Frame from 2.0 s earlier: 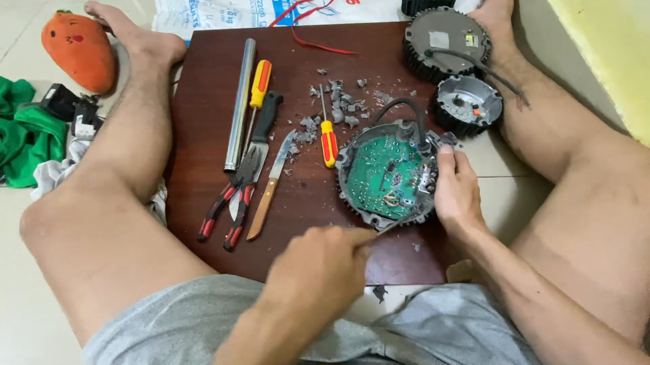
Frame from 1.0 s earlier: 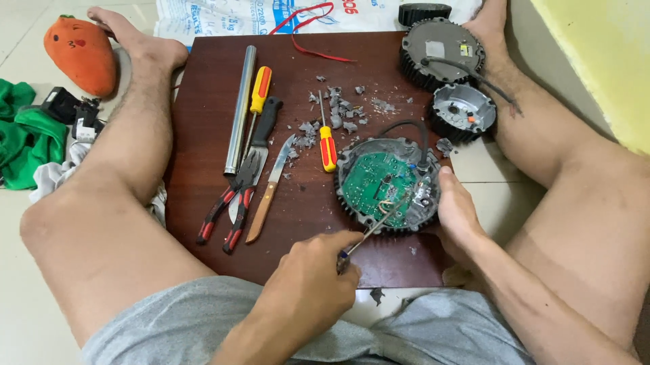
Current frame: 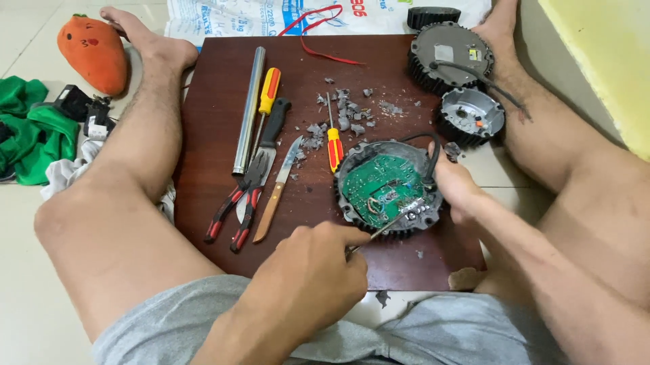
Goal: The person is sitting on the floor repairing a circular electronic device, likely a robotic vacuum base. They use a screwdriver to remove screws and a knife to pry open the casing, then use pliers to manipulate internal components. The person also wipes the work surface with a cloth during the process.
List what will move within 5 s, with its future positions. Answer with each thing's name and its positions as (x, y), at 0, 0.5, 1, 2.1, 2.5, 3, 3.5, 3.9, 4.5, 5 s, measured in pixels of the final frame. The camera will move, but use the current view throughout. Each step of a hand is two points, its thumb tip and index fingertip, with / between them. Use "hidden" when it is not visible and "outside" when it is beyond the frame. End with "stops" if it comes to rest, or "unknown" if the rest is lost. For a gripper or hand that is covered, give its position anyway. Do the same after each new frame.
round finned housing with green circuit board: (389, 188) (401, 177) (434, 151) (446, 163) (435, 190) (414, 164) (443, 165) (430, 168) (420, 153) (435, 189)
blue-handled long screwdriver: (372, 236) (388, 226) (400, 218) (382, 202) (375, 217) (378, 211) (381, 205) (376, 212) (369, 221) (363, 228)
left hand: (345, 264)/(363, 275) (377, 252)/(377, 250) (386, 272)/(394, 224) (367, 221)/(377, 209) (367, 228)/(372, 230) (390, 232)/(396, 230) (368, 231)/(372, 223) (360, 219)/(368, 216) (458, 214)/(450, 212) (356, 242)/(370, 226)
right hand: (430, 138)/(436, 162) (444, 135)/(441, 152) (492, 146)/(485, 165) (459, 111)/(465, 115) (453, 134)/(459, 139) (409, 128)/(438, 126) (452, 111)/(464, 106) (451, 118)/(452, 120) (446, 120)/(450, 111) (477, 143)/(481, 160)

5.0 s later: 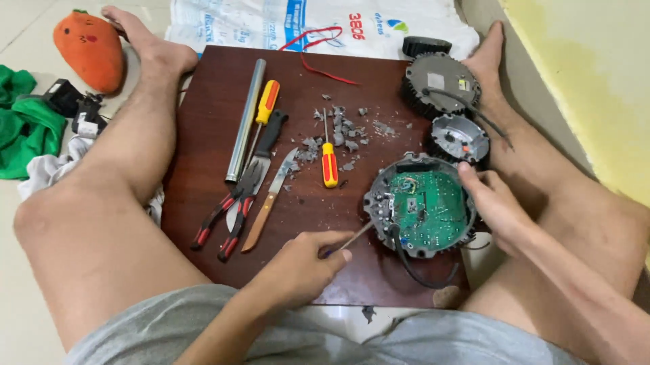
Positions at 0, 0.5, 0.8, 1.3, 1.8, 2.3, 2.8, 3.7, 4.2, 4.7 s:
round finned housing with green circuit board: (420, 206) (420, 207) (418, 204) (401, 174) (414, 195) (415, 203) (414, 204) (409, 195) (405, 191) (402, 199)
blue-handled long screwdriver: (350, 241) (342, 229) (348, 208) (324, 213) (300, 217) (286, 235) stops
red and black pliers: (231, 208) (231, 208) (231, 208) (231, 208) (231, 208) (246, 187) (243, 194) (344, 194) (351, 198) (318, 197)
left hand: (346, 255)/(358, 239) (333, 239)/(345, 235) (327, 221)/(330, 222) (439, 226)/(408, 219) (292, 234)/(298, 224) (259, 214)/(222, 205) (241, 226)/(217, 208) (316, 205)/(309, 201) (334, 200)/(323, 192) (354, 222)/(338, 212)
right hand: (461, 165)/(464, 181) (460, 162)/(459, 174) (452, 150)/(459, 164) (423, 137)/(442, 150) (460, 181)/(460, 188) (446, 196)/(459, 204) (443, 200)/(447, 200) (428, 173)/(457, 168) (421, 177)/(453, 163) (426, 180)/(447, 189)

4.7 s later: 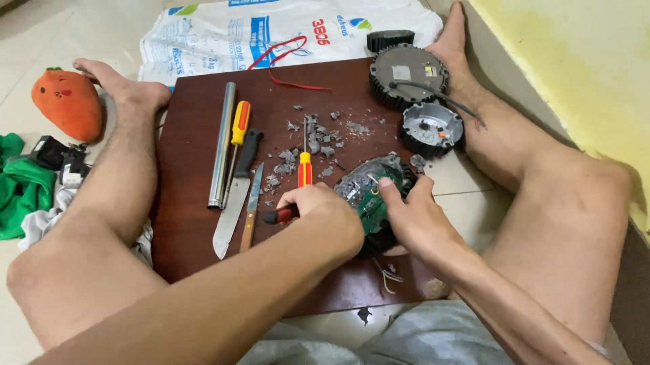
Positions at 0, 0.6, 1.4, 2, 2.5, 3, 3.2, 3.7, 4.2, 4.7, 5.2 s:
round finned housing with green circuit board: (374, 201) (365, 212) (358, 206) (358, 199) (370, 206) (387, 219) (403, 212) (402, 213) (433, 195) (425, 196) (421, 202)
blue-handled long screwdriver: (275, 251) (275, 251) (275, 251) (275, 251) (275, 251) (275, 251) (275, 251) (275, 231) (329, 254) (351, 246) (351, 247)
red and black pliers: (289, 212) (316, 199) (288, 241) (301, 229) (311, 219) (252, 215) (242, 214) (216, 236) stops
left hand: (331, 231)/(317, 222) (292, 209)/(295, 185) (314, 243)/(319, 248) (335, 223)/(328, 221) (311, 233)/(301, 222) (253, 229)/(242, 216) (254, 230)/(234, 215) (255, 248)/(258, 253) (323, 265)/(314, 264) (334, 267)/(347, 250) (335, 265)/(333, 270)
right hand: (391, 179)/(419, 183) (387, 206)/(409, 184) (374, 207)/(366, 153) (379, 218)/(380, 152) (403, 200)/(405, 161) (405, 198)/(419, 197) (421, 182)/(444, 183) (432, 180)/(439, 171) (453, 154)/(457, 134) (441, 152)/(448, 146) (439, 158)/(449, 164)

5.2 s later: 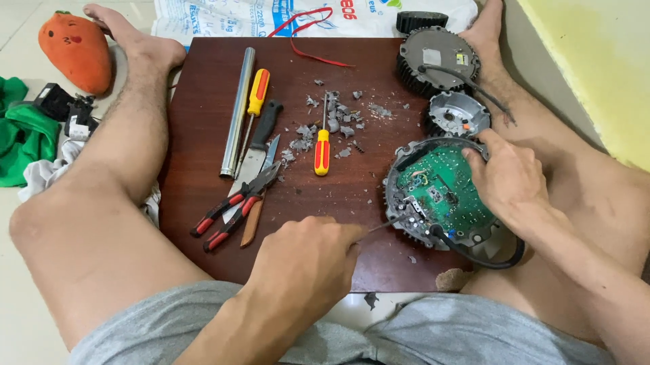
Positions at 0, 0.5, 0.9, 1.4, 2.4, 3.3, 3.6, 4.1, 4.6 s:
round finned housing with green circuit board: (443, 193) (443, 192) (442, 192) (442, 191) (443, 195) (441, 195) (441, 198) (439, 202) (433, 203)
blue-handled long screwdriver: (370, 231) (369, 230) (369, 235) (375, 230) (354, 222) (380, 215) (383, 215) (360, 228) (348, 210)
left hand: (355, 248)/(351, 253) (347, 252)/(347, 259) (350, 255)/(349, 264) (338, 260)/(351, 261) (345, 225)/(351, 222) (347, 244)/(363, 242) (356, 241)/(378, 230) (342, 246)/(353, 240) (329, 208)/(341, 210)
right hand: (470, 150)/(478, 157) (470, 151)/(478, 150) (469, 151)/(477, 153) (469, 151)/(478, 150) (465, 153)/(473, 150) (468, 165)/(478, 167) (470, 164)/(481, 164) (474, 170)/(485, 164) (462, 167)/(474, 170)

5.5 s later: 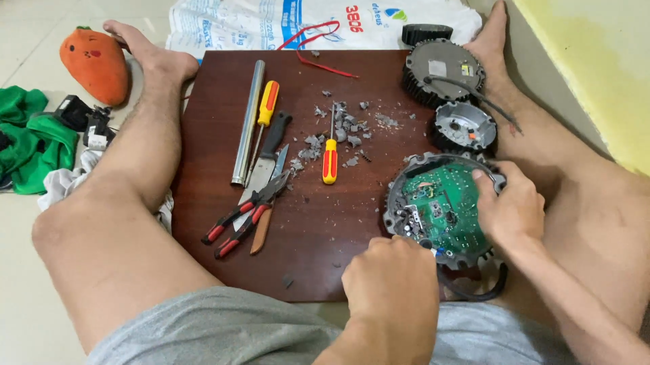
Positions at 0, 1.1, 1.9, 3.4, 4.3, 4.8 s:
round finned housing with green circuit board: (443, 209) (438, 217) (420, 187) (415, 197) (436, 193) (439, 203)
blue-handled long screwdriver: hidden hidden (338, 227) (349, 220) (379, 227) (388, 227)
left hand: (406, 277)/(408, 274) (361, 257)/(373, 252) (333, 238)/(339, 226) (330, 228)/(332, 234) (370, 273)/(371, 234) (391, 263)/(383, 233)
right hand: (481, 172)/(489, 168) (473, 228)/(493, 226) (454, 171)/(472, 161) (441, 155)/(451, 154) (479, 172)/(483, 182) (478, 220)/(503, 207)

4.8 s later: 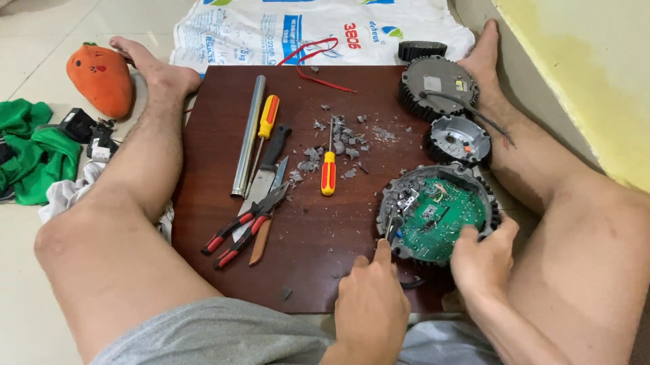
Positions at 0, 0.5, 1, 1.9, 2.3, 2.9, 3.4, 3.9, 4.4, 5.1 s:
round finned housing with green circuit board: (437, 213) (446, 212) (441, 206) (442, 211) (439, 215) (438, 220) (438, 219) (435, 223) (446, 226) (447, 224)
blue-handled long screwdriver: (387, 237) (370, 235) (375, 231) (384, 223) (379, 260) (380, 256) (379, 257) (365, 240) (354, 254) (360, 251)
left hand: (389, 273)/(382, 243) (359, 248)/(355, 266) (376, 268)/(381, 256) (366, 243)/(363, 246) (369, 263)/(383, 253) (372, 271)/(376, 260) (369, 266)/(378, 254) (368, 252)/(371, 239) (352, 268)/(356, 251) (365, 275)/(360, 258)
right hand: (475, 230)/(499, 217) (497, 200)/(500, 183) (483, 185)/(483, 170) (486, 193)/(487, 182) (485, 202)/(490, 191) (482, 206)/(487, 195) (480, 206)/(487, 196) (476, 205)/(482, 195) (405, 206)/(420, 198) (451, 154)/(466, 148)

